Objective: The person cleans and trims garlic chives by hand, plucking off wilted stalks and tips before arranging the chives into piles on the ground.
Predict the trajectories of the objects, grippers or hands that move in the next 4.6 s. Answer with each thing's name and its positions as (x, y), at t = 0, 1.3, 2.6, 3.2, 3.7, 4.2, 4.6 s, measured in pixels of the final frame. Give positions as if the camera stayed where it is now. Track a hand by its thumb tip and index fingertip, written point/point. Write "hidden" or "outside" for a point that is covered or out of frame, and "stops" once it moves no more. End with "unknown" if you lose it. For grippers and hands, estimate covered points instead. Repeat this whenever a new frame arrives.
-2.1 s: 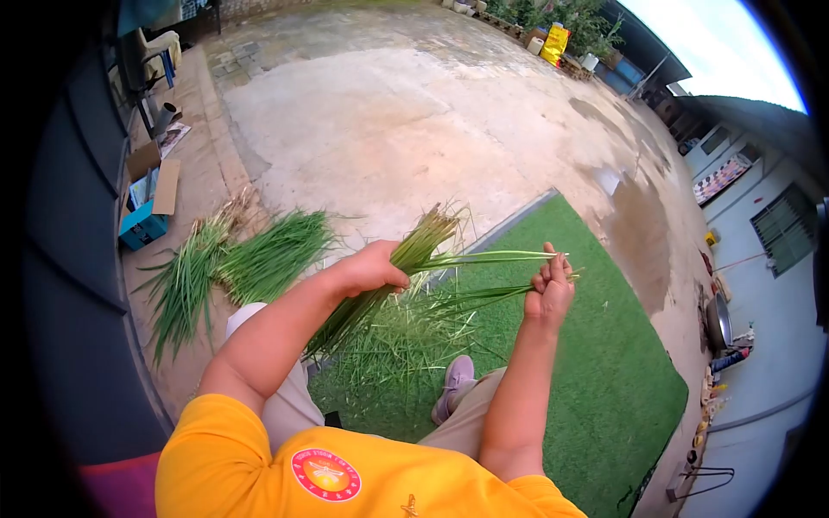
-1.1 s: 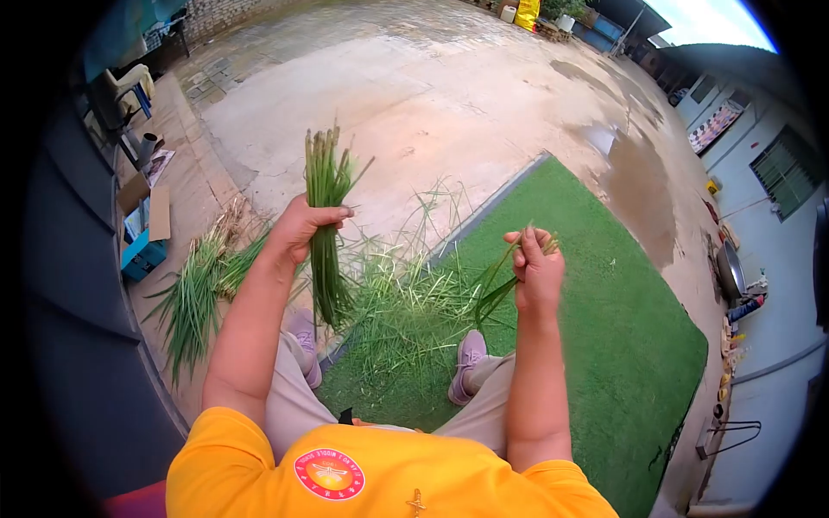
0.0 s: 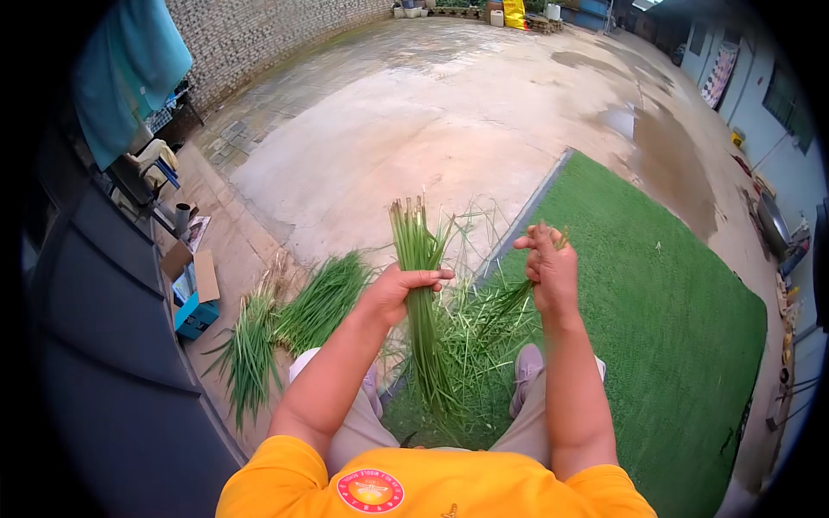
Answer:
large bunch of garlic chives: (422, 298) (423, 271) (389, 274) (417, 295) (428, 293) stops
small bunch of garlic chives: (521, 287) (502, 293) (552, 265) (487, 303) (486, 300) (480, 313) (487, 304)
left hand: (435, 275)/(439, 263) (448, 274)/(444, 264) (399, 249)/(400, 242) (423, 274)/(437, 267) (445, 279)/(449, 269) stops
right hand: (541, 225)/(532, 233) (510, 234)/(502, 238) (618, 225)/(606, 223) (480, 247)/(476, 256) (490, 242)/(488, 248) (462, 266)/(466, 267) (479, 255)/(484, 259)

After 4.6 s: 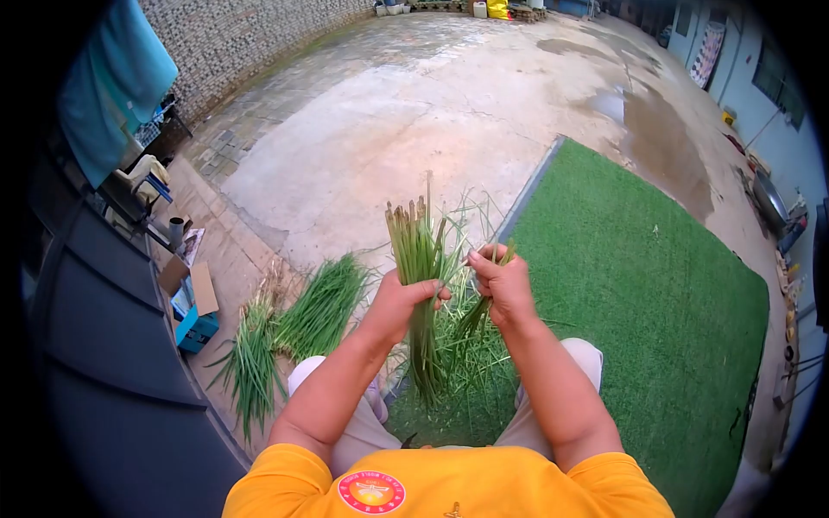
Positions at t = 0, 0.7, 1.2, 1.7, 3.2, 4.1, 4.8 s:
large bunch of garlic chives: (422, 295) (418, 306) (410, 301) (366, 272) (422, 307) (399, 291) (394, 296)
small bunch of garlic chives: (483, 303) (468, 311) (493, 296) (520, 277) (485, 308) (477, 309) (504, 288)
left hand: (439, 283)/(440, 273) (437, 289)/(440, 289) (427, 287)/(430, 283) (356, 239)/(359, 232) (445, 302)/(449, 295) (423, 282)/(422, 280) (407, 265)/(404, 265)
right hand: (472, 253)/(477, 257) (457, 262)/(458, 267) (488, 237)/(479, 244) (552, 218)/(540, 219) (468, 260)/(471, 254) (474, 242)/(470, 251) (552, 219)/(532, 226)

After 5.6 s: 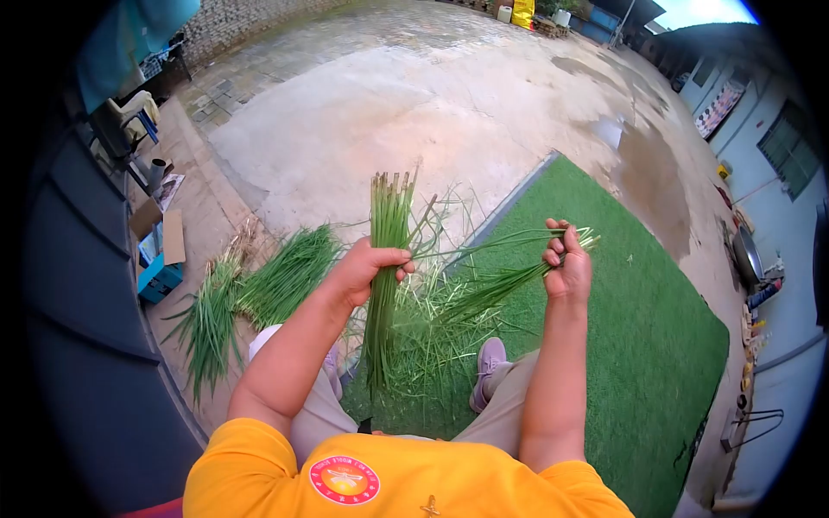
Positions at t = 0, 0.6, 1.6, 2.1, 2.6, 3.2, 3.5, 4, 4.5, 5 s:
large bunch of garlic chives: (385, 275) (369, 269) (303, 245) (395, 264) (409, 278) (389, 254) (397, 257) (404, 259) (396, 255) (327, 225)
small bunch of garlic chives: (518, 277) (560, 269) (553, 285) (514, 269) (452, 279) (506, 258) (472, 281) (481, 285) (506, 268) (540, 275)
left hand: (407, 254)/(408, 252) (390, 247)/(391, 247) (307, 202)/(308, 202) (416, 243)/(425, 237) (432, 264)/(442, 258) (414, 239)/(415, 237) (423, 247)/(422, 243) (426, 247)/(428, 240) (418, 251)/(424, 244) (329, 186)/(331, 187)
right hand: (572, 227)/(563, 224) (607, 237)/(595, 233) (611, 246)/(603, 242) (556, 224)/(546, 223) (457, 225)/(458, 229) (545, 204)/(539, 208) (477, 221)/(472, 225) (477, 238)/(475, 236) (531, 220)/(528, 221) (590, 233)/(586, 233)

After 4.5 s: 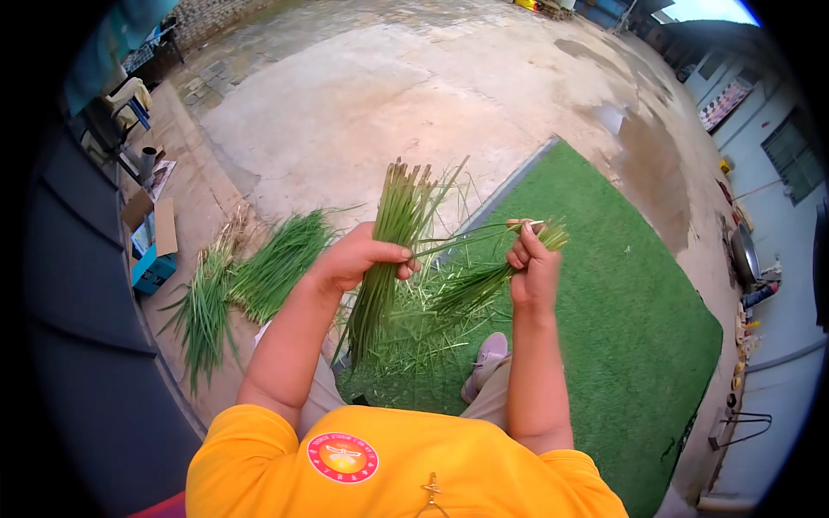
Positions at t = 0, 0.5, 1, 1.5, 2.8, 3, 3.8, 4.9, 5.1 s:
large bunch of garlic chives: (383, 259) (312, 225) (410, 268) (403, 268) (375, 256) (391, 267) (399, 274) (377, 268) (393, 272)
small bunch of garlic chives: (499, 272) (534, 277) (475, 284) (474, 288) (495, 269) (474, 278) (456, 290) (507, 277) (473, 285)
left hand: (406, 255)/(414, 247) (314, 185)/(316, 185) (439, 258)/(438, 250) (434, 267)/(439, 253) (394, 237)/(404, 227) (413, 256)/(420, 245) (425, 258)/(429, 248) (403, 259)/(406, 257) (416, 265)/(421, 263)
right hand: (527, 224)/(525, 224) (589, 236)/(585, 236) (497, 232)/(501, 234) (493, 235)/(498, 239) (530, 219)/(523, 219) (494, 223)/(489, 224) (447, 239)/(451, 243) (493, 234)/(495, 227) (476, 236)/(473, 232)

